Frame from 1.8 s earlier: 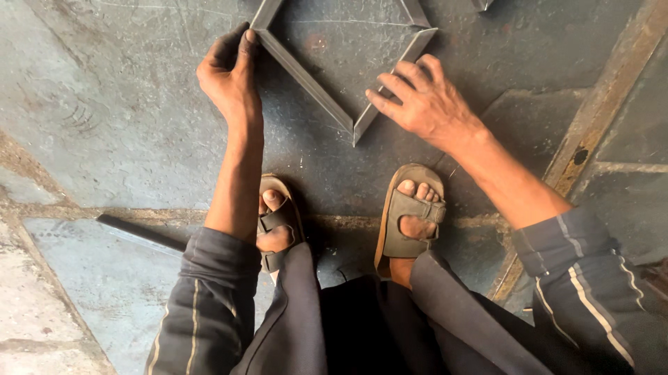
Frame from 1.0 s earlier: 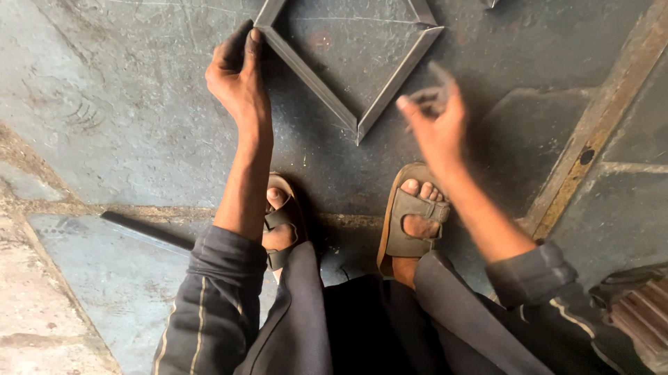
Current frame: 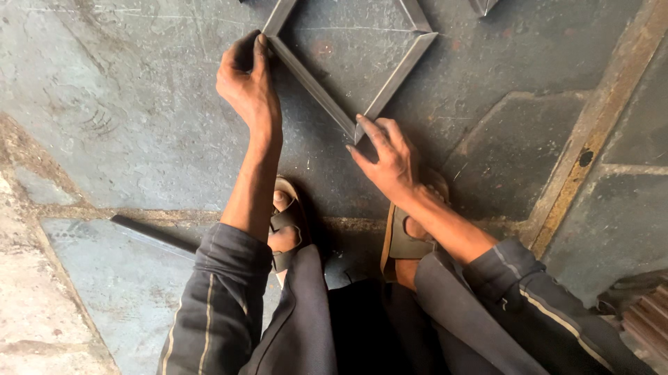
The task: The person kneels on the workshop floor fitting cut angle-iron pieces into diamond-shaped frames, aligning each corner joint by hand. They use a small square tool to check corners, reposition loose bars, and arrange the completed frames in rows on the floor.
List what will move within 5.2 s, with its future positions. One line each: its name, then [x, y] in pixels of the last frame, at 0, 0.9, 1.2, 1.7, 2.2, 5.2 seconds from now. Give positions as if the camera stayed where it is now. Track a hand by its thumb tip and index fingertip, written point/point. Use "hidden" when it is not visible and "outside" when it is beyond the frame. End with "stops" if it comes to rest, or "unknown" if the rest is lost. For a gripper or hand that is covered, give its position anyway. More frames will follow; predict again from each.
short mitred steel bar: [396, 84] [390, 84] [390, 84] [389, 86] [388, 89] [384, 97]
left hand: [259, 38]/[257, 35] [257, 34]/[255, 31] [257, 35]/[252, 30] [261, 40]/[250, 33] [260, 42]/[251, 34] [242, 22]/[237, 7]
right hand: [351, 148]/[360, 114] [347, 148]/[356, 116] [346, 149]/[358, 114] [435, 70]/[451, 47] [431, 57]/[436, 38] [409, 63]/[436, 35]

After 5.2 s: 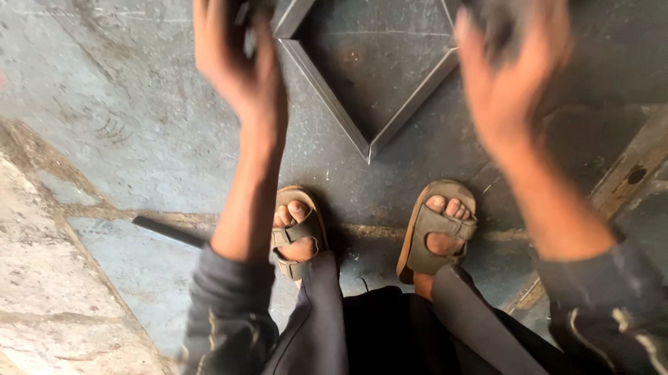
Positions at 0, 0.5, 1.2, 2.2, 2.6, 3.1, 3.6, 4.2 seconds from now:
short mitred steel bar: [414, 102] [421, 88] stops
left hand: [258, 16]/outside [266, 54]/[257, 33] [280, 41]/[270, 14] [281, 25]/[268, 13] [276, 25]/[268, 15] stops
right hand: [447, 65]/[483, 33] [345, 140]/[364, 100] [343, 106]/[353, 88] [347, 103]/[360, 82] [385, 156]/[404, 137] [367, 157]/[392, 137] [369, 151]/[389, 132] [371, 149]/[388, 130]

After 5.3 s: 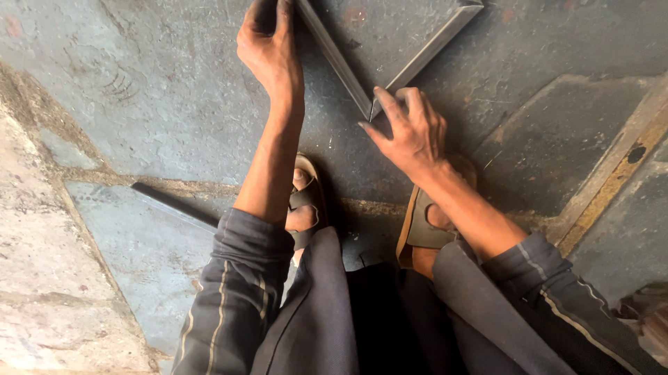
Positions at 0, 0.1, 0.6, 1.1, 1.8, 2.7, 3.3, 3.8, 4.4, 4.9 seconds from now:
short mitred steel bar: [426, 59] [425, 60] [428, 58] [434, 77] [456, 91] [462, 109] [478, 105] [489, 95] stops
left hand: outside outside [286, 0]/[279, 3] outside [260, 1]/outside [262, 9]/outside outside [213, 18]/outside [323, 69]/[322, 51] outside
right hand: [366, 126]/[378, 88] [366, 126]/[378, 89] [382, 132]/[390, 92] [428, 122]/[406, 97] [421, 116]/[465, 88] [446, 129]/[446, 103] [448, 117]/[451, 80] [522, 82]/[553, 54] [591, 4]/outside outside

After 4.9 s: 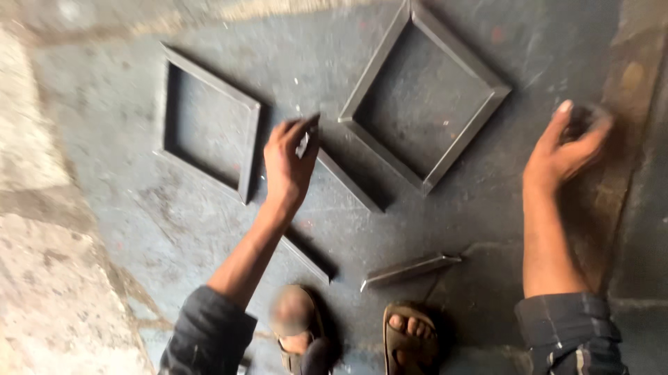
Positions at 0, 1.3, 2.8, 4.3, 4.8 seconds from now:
left hand: [318, 135]/[317, 117] [368, 13]/outside [378, 20]/[402, 2] unknown
right hand: [564, 110]/[596, 108] [535, 115]/[581, 118] [533, 114]/[567, 120] [509, 106]/[547, 110] [512, 104]/[551, 105]

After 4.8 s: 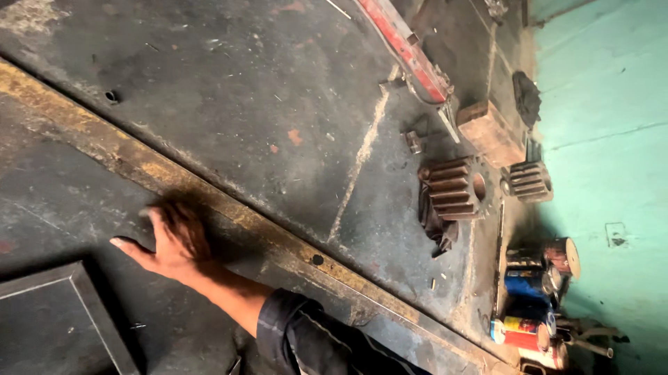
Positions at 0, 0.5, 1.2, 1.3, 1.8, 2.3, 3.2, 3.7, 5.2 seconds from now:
right hand: [114, 243]/[145, 212] [120, 235]/[146, 203] [241, 363]/[256, 363] outside outside outside outside outside outside

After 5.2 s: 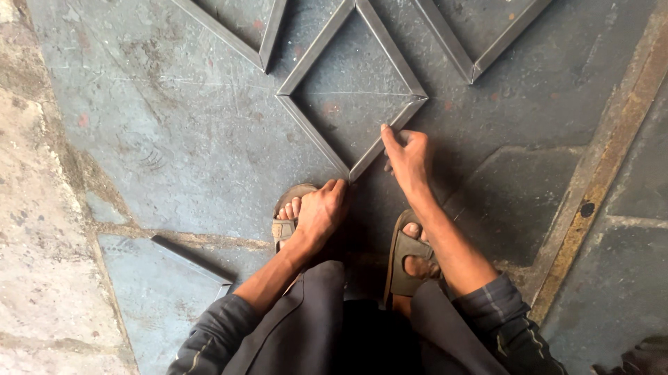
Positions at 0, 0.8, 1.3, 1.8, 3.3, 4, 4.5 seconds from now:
left hand: [351, 191]/[342, 193] [278, 126]/[267, 112] [273, 99]/[272, 89] [274, 99]/[275, 93] [296, 102]/[290, 92] [287, 101]/[270, 82] [342, 203]/[330, 171]
right hand: [383, 126]/[386, 152] [425, 118]/[439, 105] [429, 109]/[433, 94] [428, 103]/[430, 95] [404, 97]/[416, 77] [432, 93]/[445, 81] [432, 136]/[451, 114]

